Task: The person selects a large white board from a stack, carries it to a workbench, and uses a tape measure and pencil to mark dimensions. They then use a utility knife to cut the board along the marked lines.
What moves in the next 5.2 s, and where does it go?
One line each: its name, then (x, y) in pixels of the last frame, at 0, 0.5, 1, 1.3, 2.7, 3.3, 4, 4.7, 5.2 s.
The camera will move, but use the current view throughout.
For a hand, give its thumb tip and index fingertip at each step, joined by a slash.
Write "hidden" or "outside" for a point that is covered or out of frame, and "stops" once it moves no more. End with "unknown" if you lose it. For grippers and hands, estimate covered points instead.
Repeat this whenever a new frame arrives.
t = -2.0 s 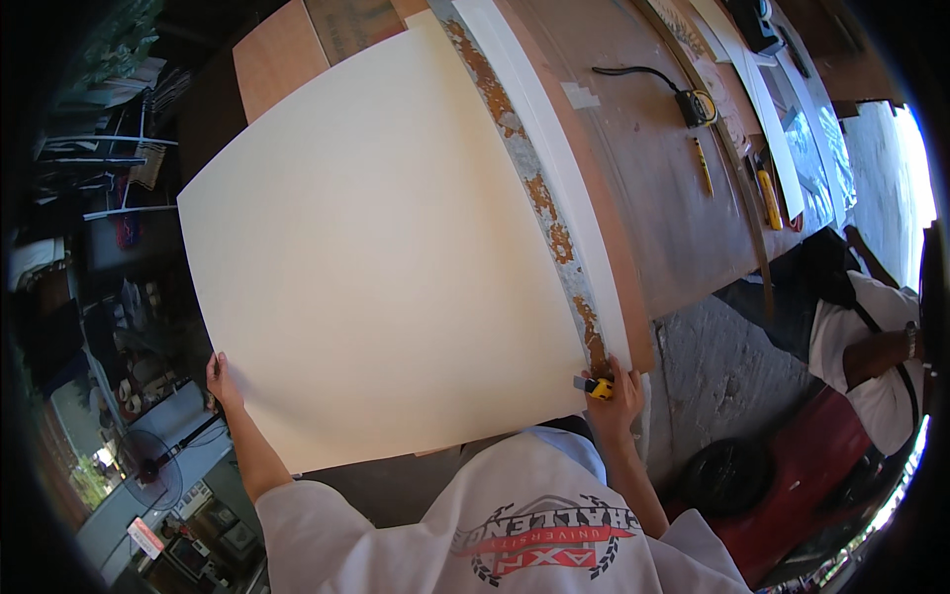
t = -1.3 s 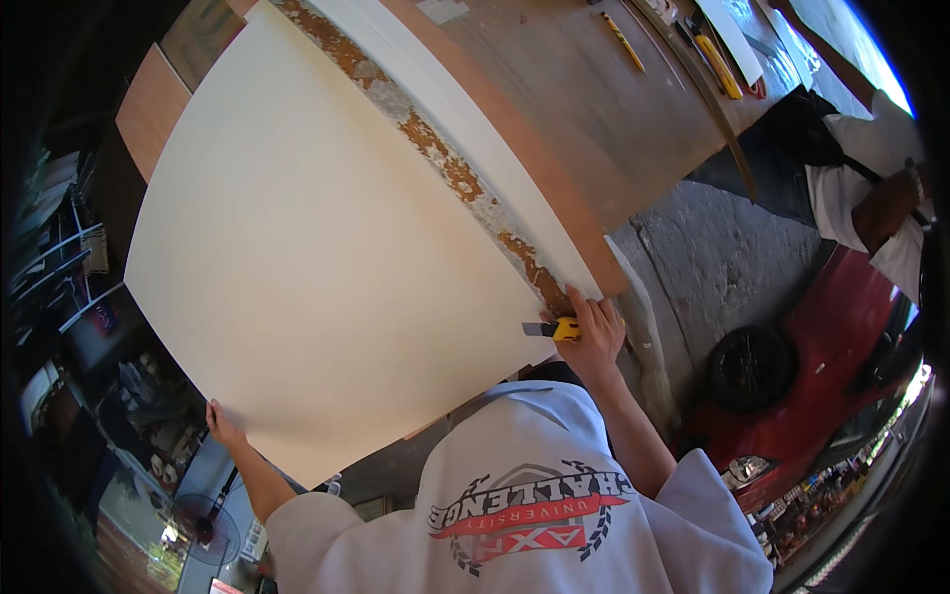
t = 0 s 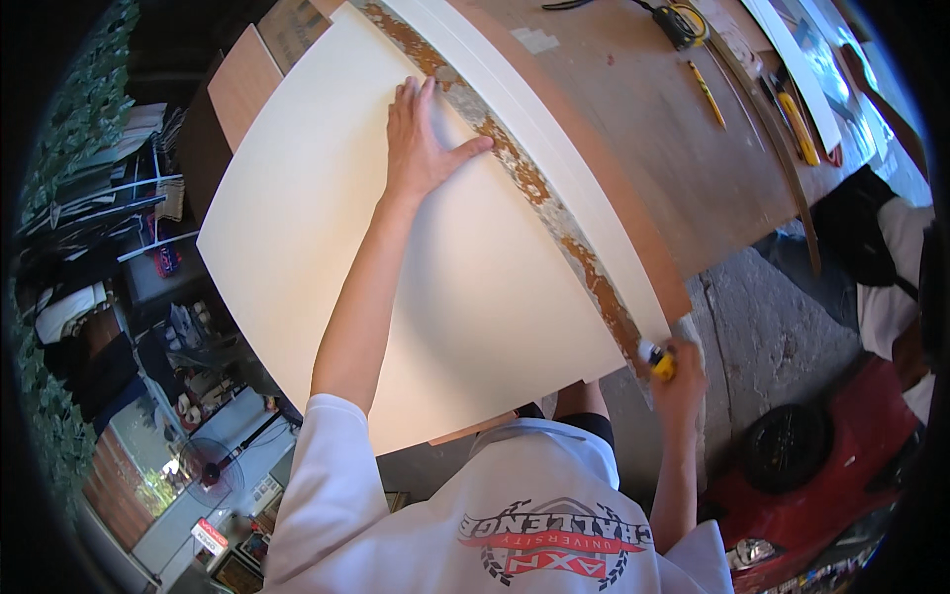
long rusty metal ruler: (520, 171) (514, 164) (514, 171) (512, 179) (505, 180) (506, 194) (521, 185) (538, 124) (538, 124)
yellow utility knife: (661, 361) (639, 385) (640, 392) (637, 392) (635, 394) (634, 394) (691, 375) outside (421, 3)
right hand: (645, 359)/(673, 342) (633, 390)/(652, 366) (635, 394)/(652, 368) (634, 397)/(652, 367) (634, 394)/(650, 366) (629, 395)/(648, 366) (668, 367)/(687, 340) outside outside

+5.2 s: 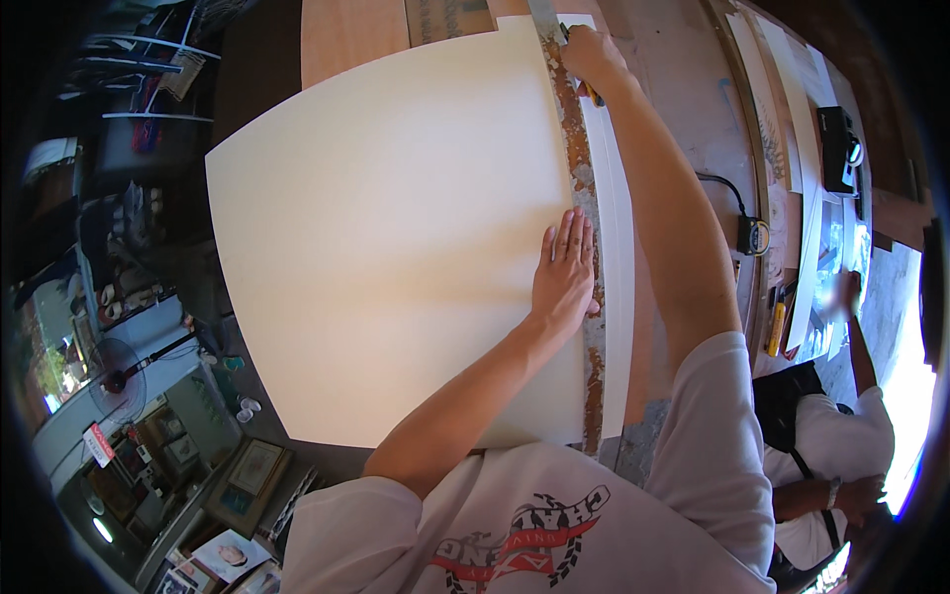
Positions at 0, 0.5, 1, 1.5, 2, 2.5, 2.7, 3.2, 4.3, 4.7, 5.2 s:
yellow utility knife: (582, 67) (583, 84) (596, 150) (608, 278) (605, 398) (599, 445) (599, 451) (638, 188) (579, 64) (580, 88) (594, 167)
left hand: (594, 312)/(584, 223) (594, 308)/(585, 219) (591, 302)/(584, 215) (581, 278)/(581, 201) (583, 286)/(579, 200) unknown
right hand: (572, 49)/(573, 54) (575, 69)/(573, 71) (592, 151)/(593, 137) (602, 287)/(609, 264) (599, 401)/(610, 377) (596, 447)/(606, 424) (596, 454)/(606, 432) (629, 192)/(637, 165) (553, 39)/(573, 51) (579, 87)/(578, 85) (593, 171)/(592, 163)

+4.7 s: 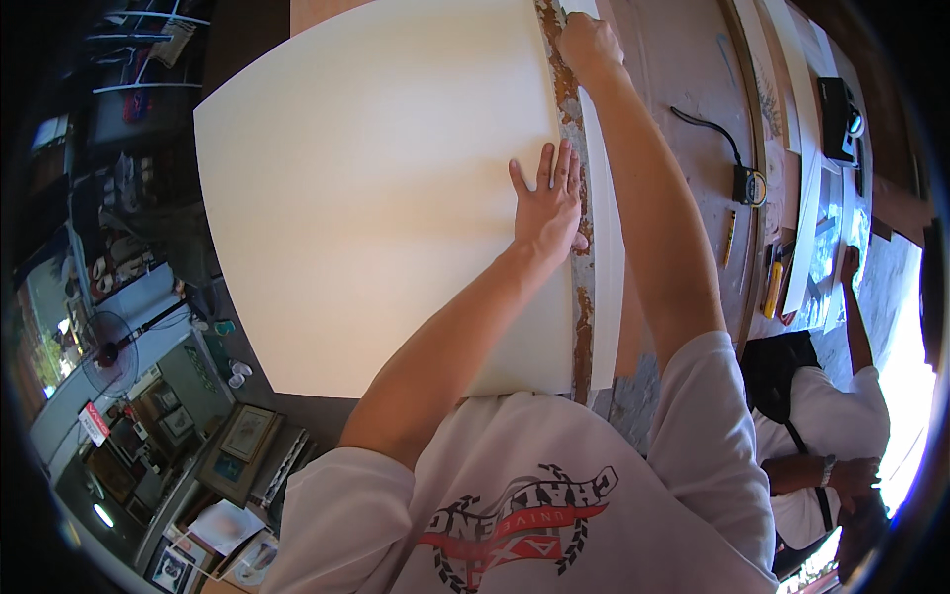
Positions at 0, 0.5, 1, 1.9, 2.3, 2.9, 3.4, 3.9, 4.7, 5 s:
large cream-white board: (408, 181) (408, 181) (408, 181) (408, 181) (408, 181) (408, 181) (408, 181) (422, 181) (319, 186) (299, 178)
long rusty metal ruler: (573, 146) (573, 146) (573, 146) (573, 146) (573, 146) (573, 146) (573, 146) (594, 170) (719, 201) (719, 201)
yellow utility knife: (572, 33) (585, 110) hidden hidden (597, 400) (602, 355) (638, 380) (639, 401) (651, 369) (616, 377)
thin white offcut strip: hidden hidden hidden hidden hidden (612, 216) (739, 181) stops
wide white backing strip: hidden hidden hidden hidden hidden hidden (606, 201) (606, 201) (606, 201) (563, 198)
left hand: (581, 249)/(571, 157) (576, 239)/(570, 149) (570, 230)/(565, 140) (565, 222)/(558, 130) unknown
right hand: (570, 31)/(569, 31) (582, 110)/(582, 104) (588, 233)/(595, 218) (582, 372)/(593, 348) (579, 401)/(589, 378) (589, 346)/(602, 342) (623, 363)/(644, 359) (610, 388)/(634, 379) (634, 355)/(646, 349) (596, 363)/(603, 357)

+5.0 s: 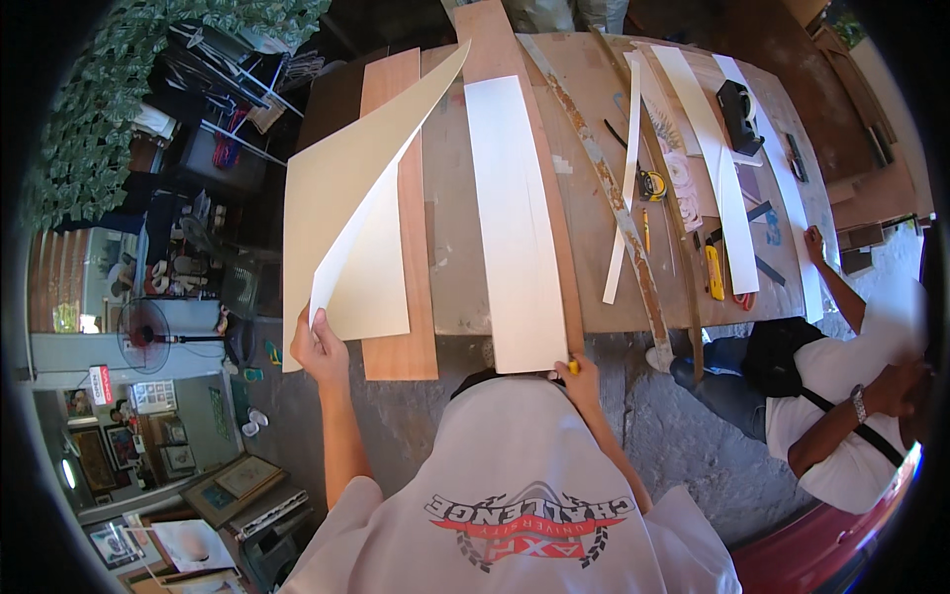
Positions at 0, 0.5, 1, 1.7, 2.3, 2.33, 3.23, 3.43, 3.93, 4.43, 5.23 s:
large cream-white board: (353, 200) (343, 193) (367, 210) (420, 217) (445, 233) (445, 229) (438, 233) (447, 235) (461, 236) (451, 238) (447, 235)
long rusty metal ruler: (606, 181) (606, 181) (606, 181) (606, 181) (606, 181) (606, 181) (606, 181) (606, 181) (611, 186) (615, 195) (589, 141)
yellow utility knife: (574, 367) (577, 399) (582, 354) (585, 341) (657, 249) (656, 245) (665, 254) stops
wide white backing strip: (515, 223) (512, 222) (531, 243) (544, 214) (504, 75) stops
left hand: (317, 311)/(317, 299) (297, 312)/(299, 301) (324, 308)/(332, 283) (438, 326)/(451, 309) (498, 373)/(503, 355) (491, 374)/(492, 355) (315, 375)/(323, 380) (317, 373)/(322, 378) (332, 369)/(337, 371) (340, 368)/(339, 367) (353, 371)/(333, 376)
right hand: (558, 361)/(568, 363) (563, 392)/(558, 373) (558, 344)/(588, 327) (578, 339)/(586, 335) (652, 262)/(665, 250) (652, 259)/(664, 247) (579, 313)/(588, 314) (592, 306)/(598, 310) (652, 324)/(674, 317) (639, 339)/(656, 334) (652, 230)/(656, 229)

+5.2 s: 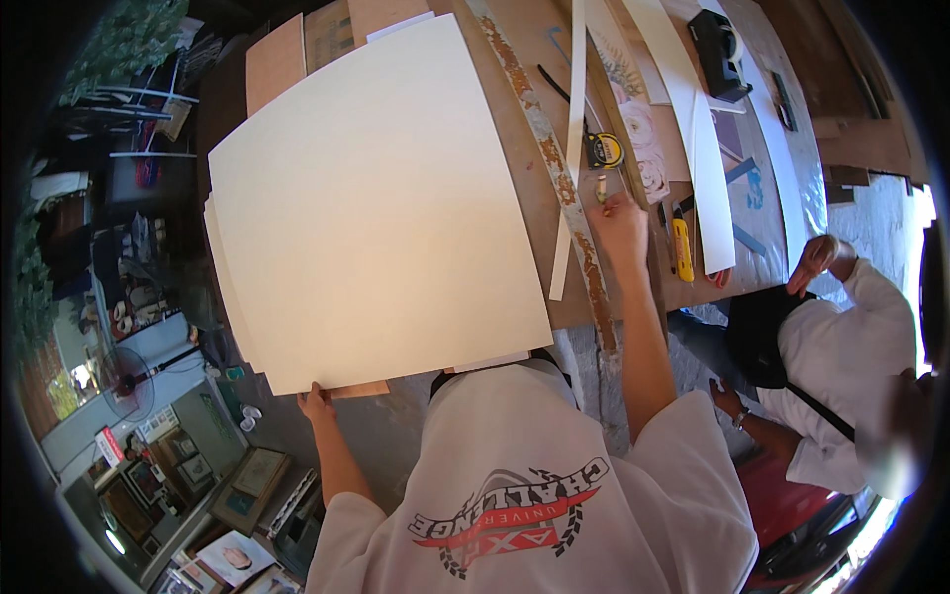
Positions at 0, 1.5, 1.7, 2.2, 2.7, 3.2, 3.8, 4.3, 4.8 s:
black and yellow tape measure: (603, 150) (472, 291) (461, 283) (395, 210) (301, 130) (301, 134) (287, 139) (278, 152) (286, 148)
yellow pencil: (601, 195) (530, 270) (499, 270) (459, 161) (514, 50) (443, 68) (425, 70) (413, 81) (336, 115)
left hand: (314, 382)/(298, 389) (432, 269)/(459, 259) (420, 278)/(443, 259) (405, 188)/(361, 185) (317, 123)/(282, 130) (317, 125)/(283, 141) (302, 133)/(273, 147) (285, 150)/(254, 164) (286, 148)/(254, 162)
right hand: (605, 205)/(611, 201) (492, 283)/(496, 259) (472, 286)/(474, 271) (439, 188)/(433, 173) (496, 60)/(499, 56) (430, 52)/(429, 45) (413, 58)/(412, 60) (403, 70)/(405, 66) (331, 117)/(331, 117)

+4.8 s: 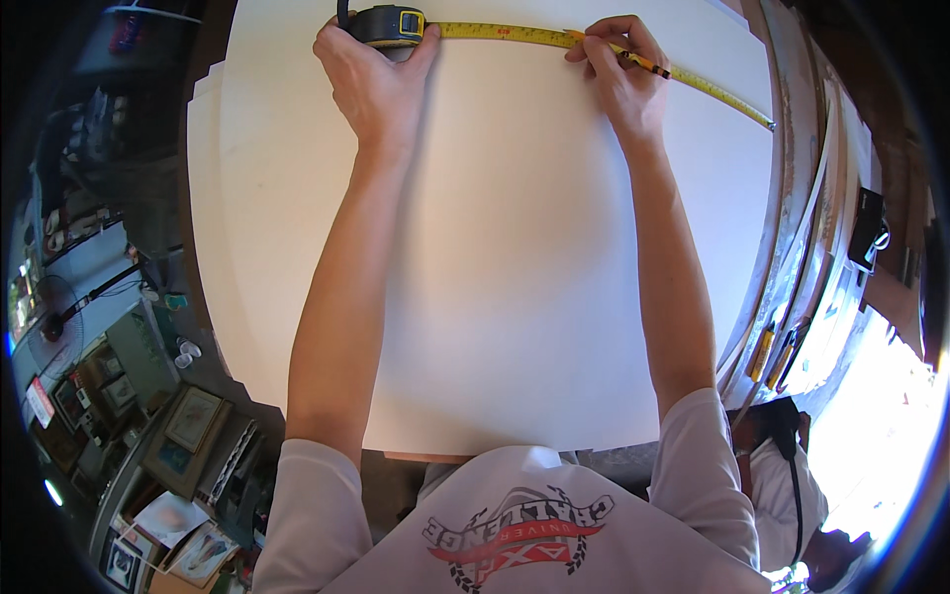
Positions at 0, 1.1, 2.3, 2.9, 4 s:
black and yellow tape measure: (389, 27) (391, 27) (389, 27) (360, 31) (368, 363)
yellow pencil: (623, 53) (610, 51) (608, 51) (636, 400) (624, 463)
left hand: (444, 30)/(350, 25) (449, 31)/(352, 25) (446, 31)/(350, 28) (415, 33)/(332, 43) (401, 350)/(357, 347)
right hand: (593, 41)/(587, 39) (590, 40)/(579, 47) (589, 40)/(574, 41) (626, 383)/(620, 376) (614, 453)/(620, 450)

